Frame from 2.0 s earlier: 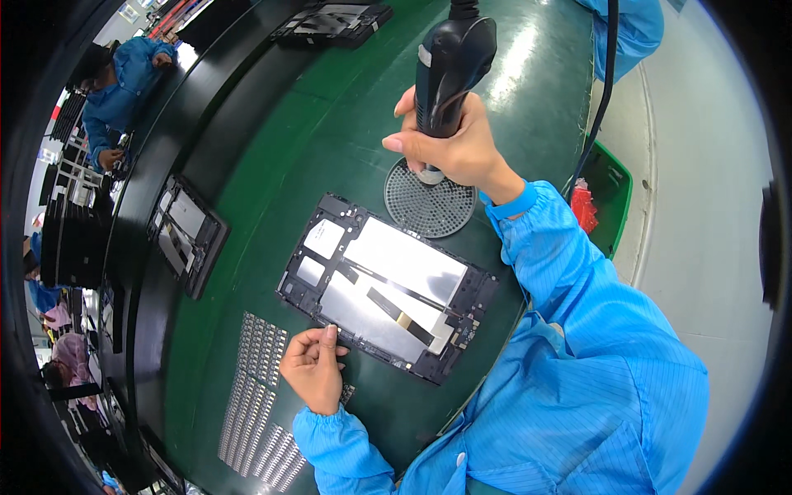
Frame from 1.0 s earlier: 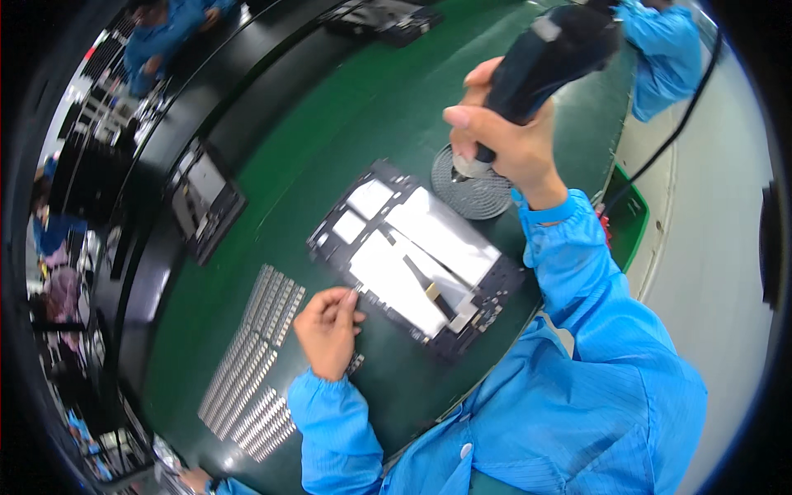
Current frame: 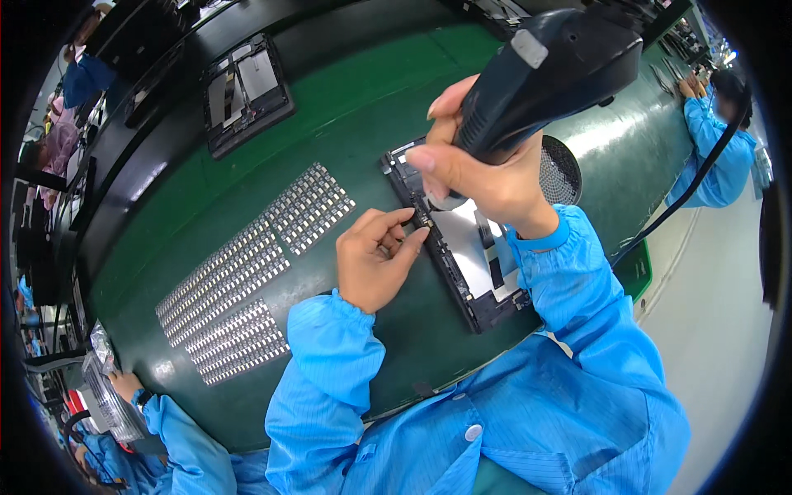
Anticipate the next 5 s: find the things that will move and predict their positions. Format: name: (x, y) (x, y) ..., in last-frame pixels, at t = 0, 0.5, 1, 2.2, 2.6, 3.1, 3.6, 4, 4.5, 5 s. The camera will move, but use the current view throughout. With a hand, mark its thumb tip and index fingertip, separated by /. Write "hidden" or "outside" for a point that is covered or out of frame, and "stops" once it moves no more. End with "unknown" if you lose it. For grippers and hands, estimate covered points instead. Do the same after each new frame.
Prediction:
black electric screwdriver: (538, 84) (534, 99) (537, 103) (482, 102) (603, 112) (648, 146) (568, 168) (523, 163) (530, 145) (630, 135)
open tablet chassis: (468, 241) (468, 241) (468, 241) (468, 241) (468, 241) (464, 195) (314, 52) (276, 83) stops
open tablet chassis: (246, 94) (246, 94) (246, 94) (246, 94) (246, 94) (246, 94) (246, 94) (173, 156) (162, 163) (370, 235)
left hand: (417, 232)/(410, 220) (424, 236)/(420, 222) (422, 236)/(414, 224) (412, 232)/(405, 231) (400, 226)/(398, 224) (482, 301)/(489, 281) (301, 129)/(298, 113) (172, 212)/(167, 185) (123, 199)/(120, 178) (385, 316)/(382, 256)
right hand: (417, 157)/(434, 106) (394, 187)/(412, 128) (392, 193)/(410, 134) (378, 195)/(391, 161) (482, 133)/(504, 95) (584, 156)/(601, 118) (493, 210)/(505, 167) (472, 205)/(483, 174) (482, 189)/(487, 164) (556, 152)/(571, 127)

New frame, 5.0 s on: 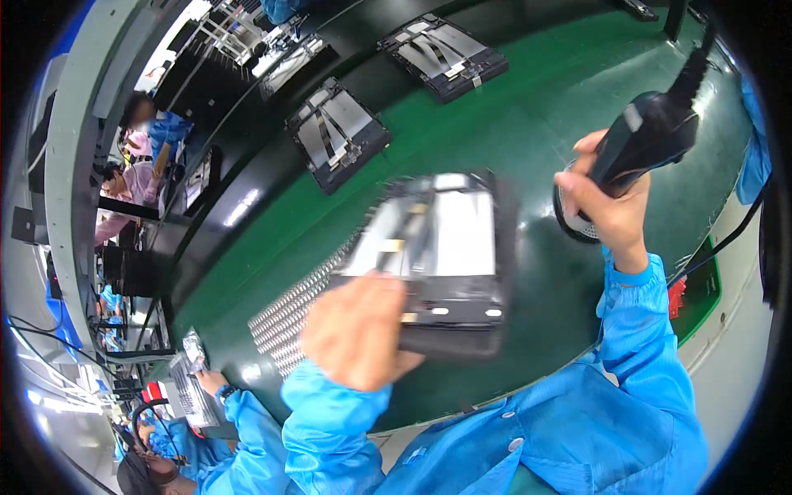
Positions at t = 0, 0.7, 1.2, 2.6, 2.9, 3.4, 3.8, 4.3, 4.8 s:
black electric screwdriver: (637, 142) (660, 161) (658, 162) (611, 73) (661, 108) (630, 107) (622, 105) (646, 120) (637, 125)
open tablet chassis: (427, 260) (521, 261) stops
short strip of metal clips: (432, 322) (445, 329) (428, 332) hidden hidden hidden hidden (438, 306) (438, 306)
left hand: (410, 326)/(393, 283) (438, 344)/(425, 330) (421, 343)/(414, 338) (459, 194)/(452, 195) (461, 191)/(452, 195) (463, 191)/(458, 197) (452, 188)/(443, 187) (449, 263)/(446, 257) (465, 267)/(459, 261)
right hand: (560, 177)/(575, 147) (600, 184)/(614, 144) (591, 191)/(606, 150) (555, 102)/(564, 78) (601, 128)/(613, 114) (574, 133)/(586, 112) (573, 133)/(585, 116) (580, 139)/(592, 109) (565, 155)/(576, 118)

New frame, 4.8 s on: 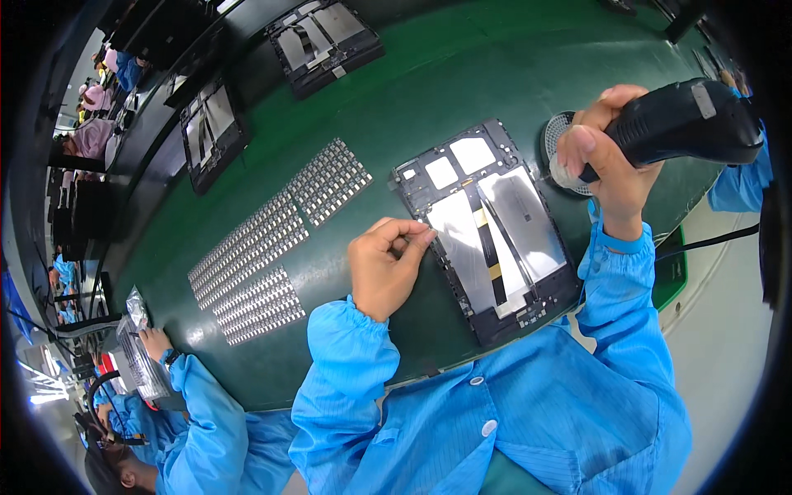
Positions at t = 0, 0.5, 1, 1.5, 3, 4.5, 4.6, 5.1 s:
black electric screwdriver: (674, 124) (615, 126) (525, 106) (529, 116) (641, 100) (697, 135) (693, 131) (693, 146)
left hand: (425, 236)/(419, 229) (442, 214)/(419, 147) (440, 202)/(426, 143) (447, 201)/(427, 139) (428, 223)/(408, 156) (585, 172)/(581, 164) (586, 175)/(580, 166) (494, 137)/(498, 124)
right hand: (580, 130)/(601, 91) (470, 194)/(491, 121) (413, 190)/(420, 141) (421, 193)/(432, 152) (582, 116)/(596, 101) (641, 121)/(661, 100) (638, 120)/(656, 97) (660, 135)/(667, 104)

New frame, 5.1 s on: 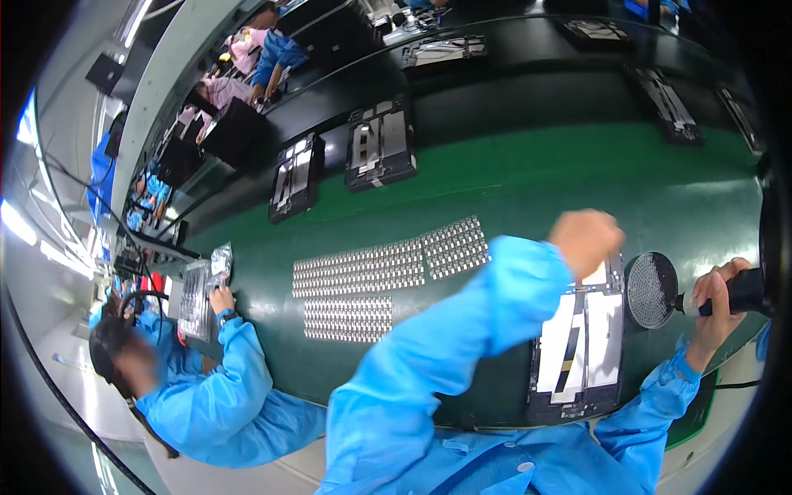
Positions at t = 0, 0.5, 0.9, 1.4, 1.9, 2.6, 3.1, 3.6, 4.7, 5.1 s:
black electric screwdriver: (740, 292) (746, 284) (693, 249) (653, 333) (748, 266) (747, 245) (762, 280) (759, 284) (739, 255) (739, 269)
open tablet chassis: (578, 334) (578, 334) (578, 334) (578, 334) (578, 334) (578, 334) (578, 334) (578, 334) (578, 334) (569, 304)
open tablet chassis: (380, 145) (357, 146) (425, 100) (709, 253) (705, 263) stops
round perforated screw tray: (652, 290) (652, 290) (652, 290) (652, 290) (652, 290) (652, 290) (661, 292) (663, 266) (633, 297) (638, 311)
left hand: (600, 252)/(607, 242) (348, 183)/(355, 157) (402, 112)/(392, 100) (693, 299)/(708, 283) (612, 344)/(639, 303) (616, 361)/(641, 295) (660, 315)/(675, 252) (665, 292)/(677, 234) (627, 261)/(621, 254) (560, 358)/(571, 337)
right hand: (718, 280)/(731, 253) (703, 279)/(716, 258) (665, 308)/(672, 275) (619, 421)/(624, 381) (715, 334)/(723, 298) (715, 241)/(726, 237) (730, 251)/(743, 250) (726, 256)/(742, 248) (696, 247)/(720, 232) (687, 255)/(705, 240)

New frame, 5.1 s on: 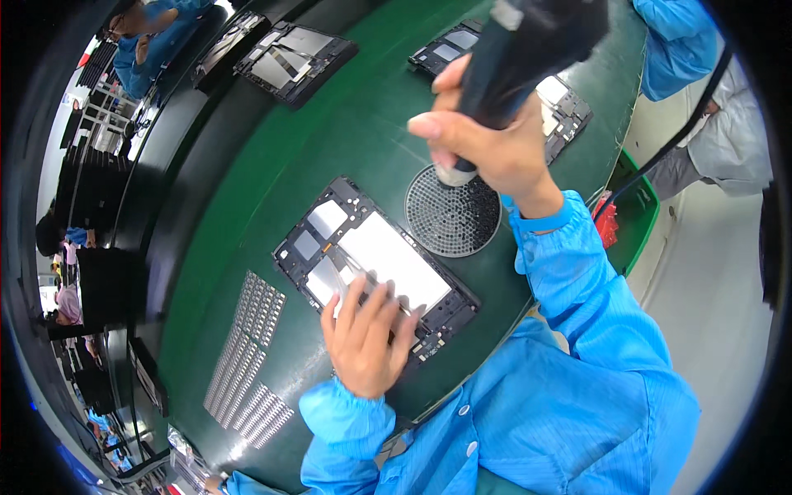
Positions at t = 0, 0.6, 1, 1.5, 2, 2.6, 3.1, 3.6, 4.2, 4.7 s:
black electric screwdriver: (520, 62) (446, 78) (449, 81) (490, 105) (478, 117) (430, 158) (229, 243) (232, 239) (242, 251) (236, 244)
open tablet chassis: (375, 270) (377, 270) (379, 271) (375, 293) stops
left hand: (411, 321)/(397, 301) (438, 354)/(432, 336) (438, 356)/(432, 336) (359, 378)/(341, 371) (348, 380)/(340, 376) (322, 357)/(316, 358) (315, 293)/(312, 293) (315, 295)/(314, 293) (313, 293)/(312, 290) (277, 288)/(277, 282)
right hand: (418, 126)/(432, 83) (381, 155)/(392, 118) (382, 156)/(393, 119) (434, 133)/(432, 82) (428, 148)/(425, 97) (371, 212)/(358, 140) (236, 319)/(217, 288) (238, 311)/(224, 280) (250, 323)/(231, 299) (237, 315)/(222, 288)

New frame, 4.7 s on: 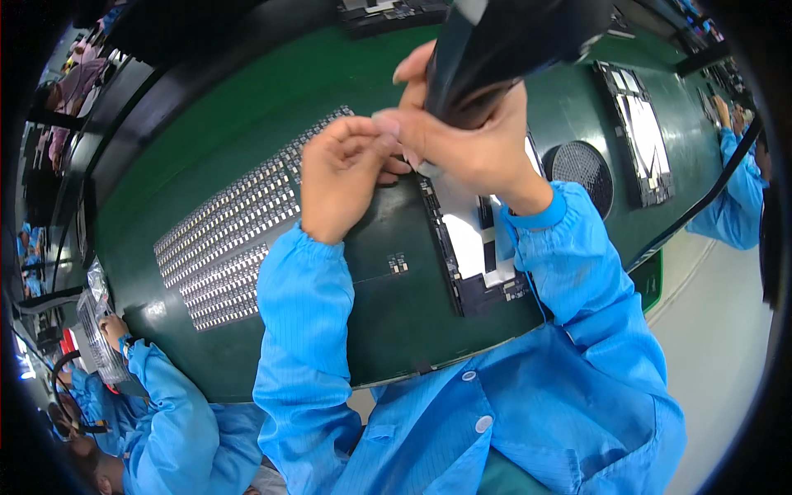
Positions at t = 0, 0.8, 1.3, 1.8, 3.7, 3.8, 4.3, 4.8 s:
black electric screwdriver: (501, 49) (605, 46) (515, 185) (484, 177) (669, 115) (669, 113) (659, 109) (690, 141)
open tablet chassis: (476, 223) (482, 180) (513, 54) outside stops
open tablet chassis: (390, 10) (390, 10) (390, 10) outside (483, 187) (482, 188) (486, 193) (492, 195)
left hand: (389, 138)/(389, 133) (446, 281)/(458, 248) (471, 113)/(469, 87) (396, 46)/(406, 24) (476, 307)/(491, 275) (476, 306)/(492, 275) (486, 308)/(502, 285) (392, 206)/(391, 193)
right hand: (385, 119)/(401, 73) (482, 72)/(500, 38) (490, 246)/(489, 186) (488, 223)/(479, 166) (616, 104)/(627, 97) (615, 103)/(625, 95) (605, 104)/(617, 95) (630, 118)/(644, 104)

